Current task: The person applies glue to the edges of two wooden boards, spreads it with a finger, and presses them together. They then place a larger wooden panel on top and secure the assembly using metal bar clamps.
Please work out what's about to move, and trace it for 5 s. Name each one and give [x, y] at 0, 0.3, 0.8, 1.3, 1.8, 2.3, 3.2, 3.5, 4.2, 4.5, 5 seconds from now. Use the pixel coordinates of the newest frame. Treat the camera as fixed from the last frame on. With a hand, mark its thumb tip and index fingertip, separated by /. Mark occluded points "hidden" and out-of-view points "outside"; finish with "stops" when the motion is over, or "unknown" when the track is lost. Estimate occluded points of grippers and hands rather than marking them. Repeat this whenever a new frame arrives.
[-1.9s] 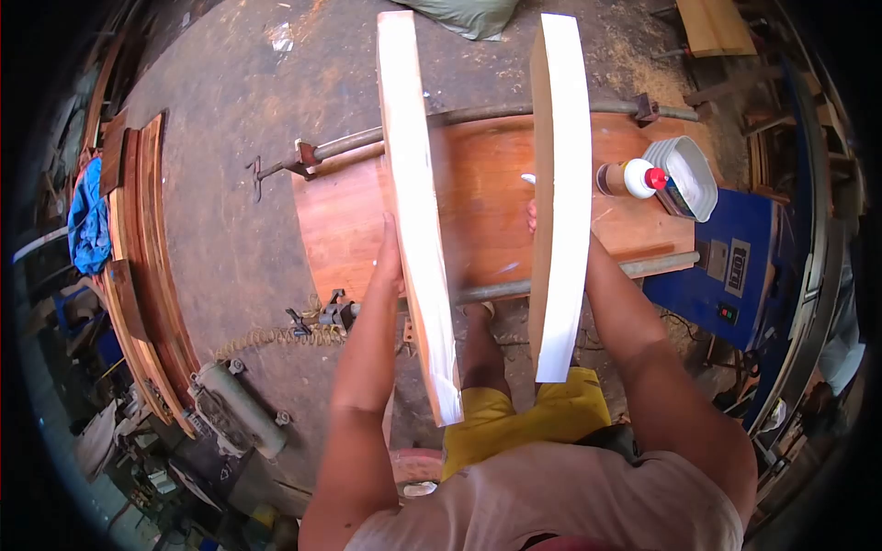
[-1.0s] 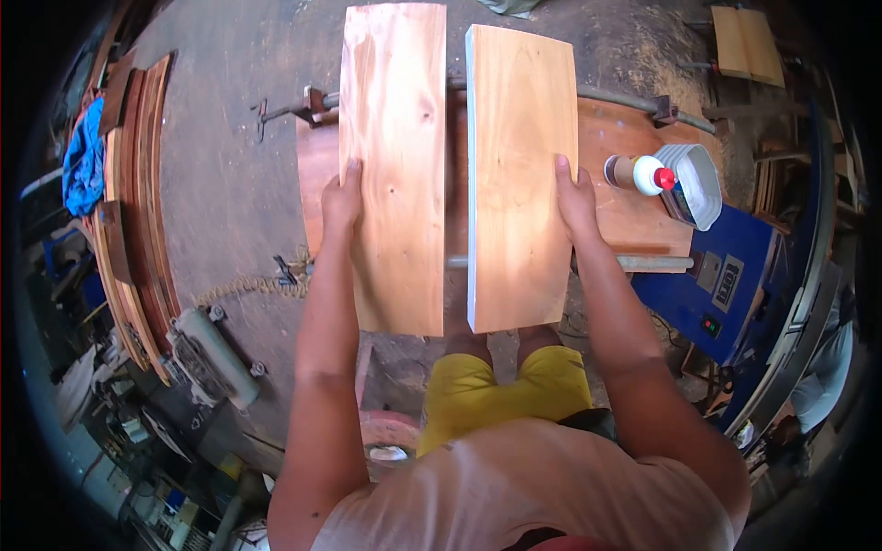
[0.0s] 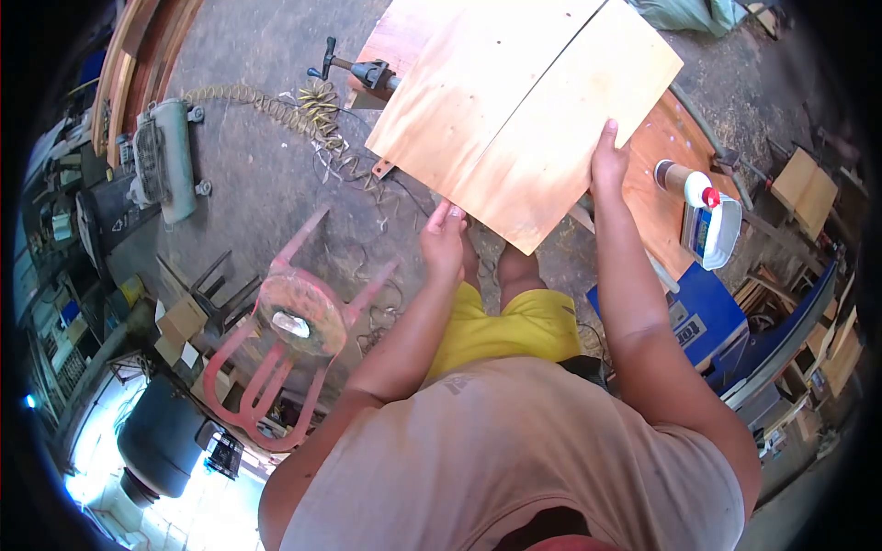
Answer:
longer wooden board with knots: [475, 72] [475, 72] [475, 72] [475, 72] [503, 44] [498, 41] stops
shorter wooden board: [564, 127] [565, 124] [568, 117] [567, 119] [578, 115] stops
left hand: [455, 210]/[449, 199] [456, 210]/[451, 199] [445, 210]/[449, 199] [439, 209]/[447, 199] [472, 60]/[432, 20] [481, 61]/[444, 21] [493, 164]/[470, 112] [490, 192]/[484, 169] [447, 204]/[441, 196] [500, 232]/[505, 226] [568, 298]/[564, 285]
right hand: [611, 120]/[620, 121] [609, 121]/[625, 132] [612, 121]/[631, 136] [609, 110]/[623, 112] [611, 116]/[618, 115] [608, 114]/[622, 113] [626, 166]/[667, 165] [652, 252]/[678, 243] [619, 352]/[641, 356] [641, 322]/[645, 327] [655, 286]/[652, 278]

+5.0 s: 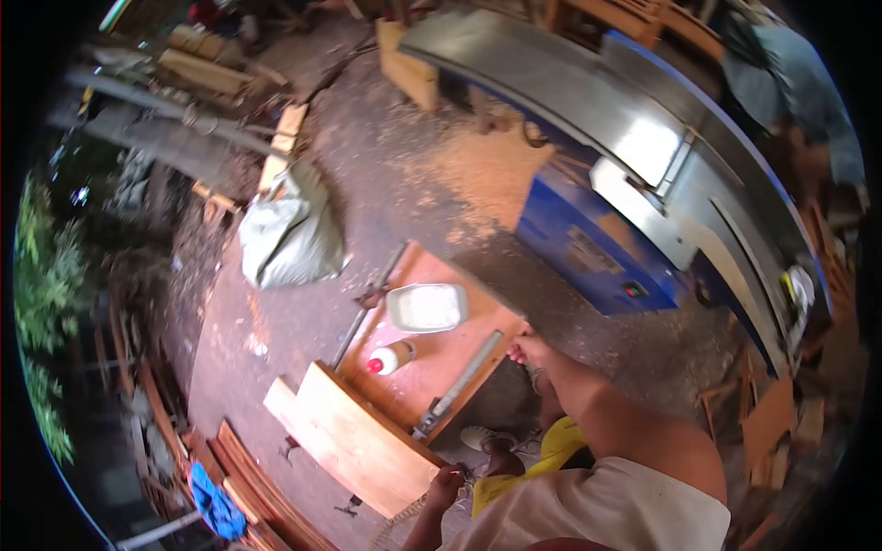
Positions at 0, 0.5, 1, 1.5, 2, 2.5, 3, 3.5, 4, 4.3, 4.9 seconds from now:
left hand: [458, 476]/[457, 470] [460, 492]/[457, 488] [458, 502]/[456, 498] [460, 495]/[458, 491] [459, 515]/[460, 518] [459, 530]/[457, 531] [459, 550]/[474, 549] [581, 523]/[584, 519] [597, 524]/[601, 521] outside [603, 538]/[605, 533]
right hand: [510, 341]/[510, 334] [522, 385]/[517, 360] [513, 353]/[523, 325] [524, 350]/[537, 318] [525, 371]/[521, 352] [512, 399]/[495, 364] [409, 450]/[380, 439] [413, 506]/[405, 507] outside/[446, 549] outside [429, 543]/[423, 540]

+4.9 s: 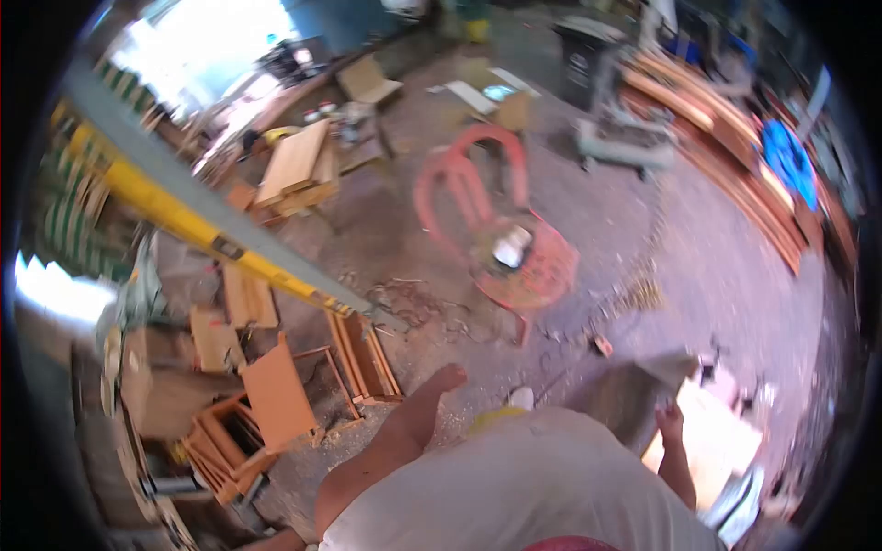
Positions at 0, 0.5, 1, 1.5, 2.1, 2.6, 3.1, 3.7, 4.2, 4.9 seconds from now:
longer wooden board with knots: [721, 420] [721, 420] [721, 420] [721, 420] [721, 420] [709, 426] [702, 427] [699, 426] [694, 419] [692, 413]
shorter wooden board: [700, 461] [700, 461] [700, 461] [700, 461] [700, 461] [689, 470] [686, 471] [685, 470] [680, 472] [677, 469]
pipe clamp with gray jaws: [706, 372] [643, 492] [636, 485] [629, 491] [634, 493] [632, 493] [636, 493] [636, 494] [631, 494] [639, 490]
left hand: [463, 379]/[461, 379] [528, 372]/[524, 371] [640, 418]/[642, 411] [669, 397]/[655, 396] [666, 412]/[656, 417] [669, 415]/[655, 410] [668, 413]/[657, 415] [672, 416]/[657, 414] [669, 419]/[654, 420] [668, 418]/[656, 423]
right hand: [657, 407]/[661, 403] [647, 498]/[657, 500] [612, 524]/[625, 528] [621, 501]/[632, 505] [624, 502]/[637, 500] [623, 501]/[636, 500] [625, 501]/[636, 498] [619, 508]/[632, 503] [609, 518]/[621, 515] [610, 522]/[623, 520]

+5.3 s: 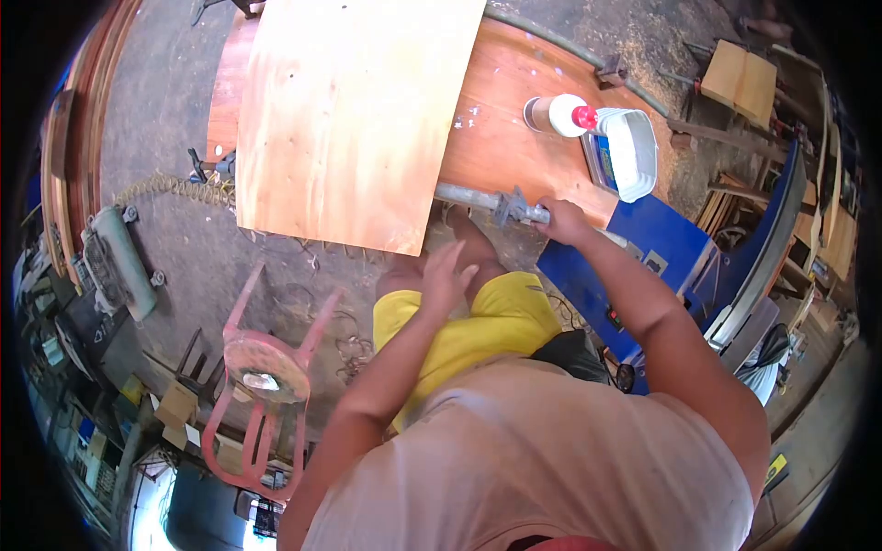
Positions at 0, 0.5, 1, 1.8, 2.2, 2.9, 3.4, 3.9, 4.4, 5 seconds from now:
longer wooden board with knots: [306, 83] [306, 83] [306, 83] [306, 83] [306, 83] [306, 83] [343, 75] [329, 69] [326, 74] [343, 69]
shorter wooden board: [397, 107] [397, 107] [397, 107] [397, 107] [397, 107] [397, 107] [415, 116] [408, 103] [407, 108] [419, 109]
left hand: [473, 267]/[459, 241] [515, 212]/[487, 184] [512, 208]/[498, 194] [463, 195]/[447, 190] [464, 203]/[442, 197] [322, 232]/[321, 227] [320, 239]/[327, 230] [320, 239]/[328, 230] [283, 245]/[299, 232] [239, 219]/[259, 181]
right hand: [536, 227]/[539, 210] [533, 227]/[535, 220] [531, 226]/[533, 219] [533, 223]/[532, 214] [514, 234]/[516, 193] [451, 127]/[456, 94] outside outside outside outside

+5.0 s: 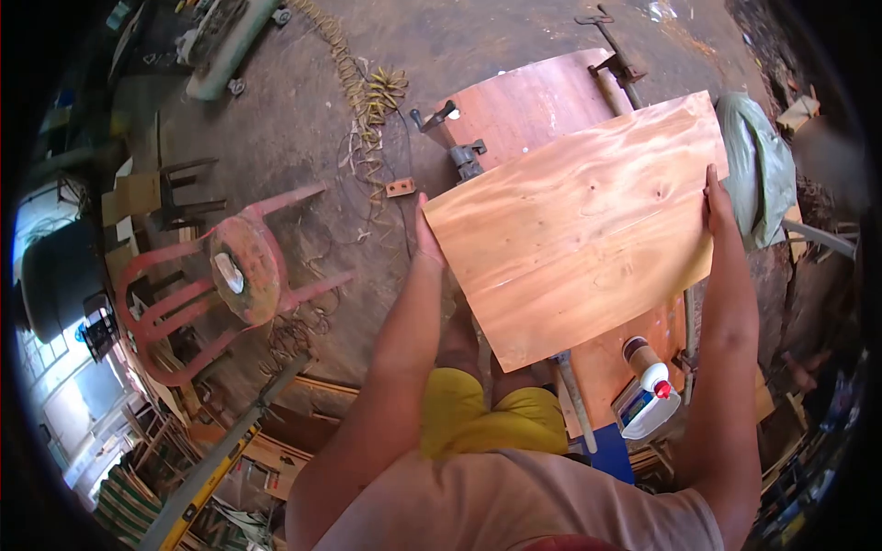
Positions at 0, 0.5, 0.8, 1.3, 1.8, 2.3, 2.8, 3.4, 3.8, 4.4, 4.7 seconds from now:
left hand: [418, 194]/[465, 191] [423, 190]/[468, 191] [433, 163]/[425, 150] [493, 146]/[488, 142] [488, 146]/[491, 140] [482, 148]/[483, 144] [490, 145]/[487, 143] [457, 261]/[479, 250] [465, 255]/[462, 259] [476, 290]/[477, 280] [478, 294]/[478, 280]
right hand: [710, 164]/[699, 172] [713, 166]/[701, 175] [711, 167]/[726, 174] [579, 374]/[612, 350] [552, 368]/[558, 357] stops

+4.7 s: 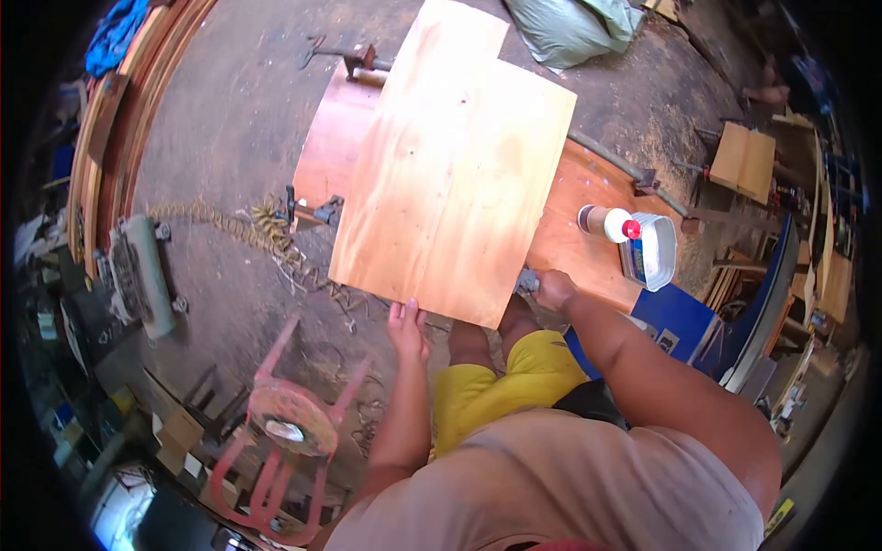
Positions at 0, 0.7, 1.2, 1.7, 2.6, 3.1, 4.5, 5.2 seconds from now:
left hand: [413, 300]/[408, 291] [410, 302]/[418, 301] [409, 302]/[416, 302] [409, 305]/[414, 304] [394, 62]/[373, 64] [410, 65]/[364, 66] [419, 71]/[402, 83] [485, 68]/[468, 40]
right hand: [534, 294]/[532, 277] [500, 84]/[512, 73] [464, 34]/[488, 25] [470, 33]/[493, 17] [563, 141]/[552, 121] [555, 141]/[560, 129] [559, 145]/[565, 129] [577, 152]/[583, 140]

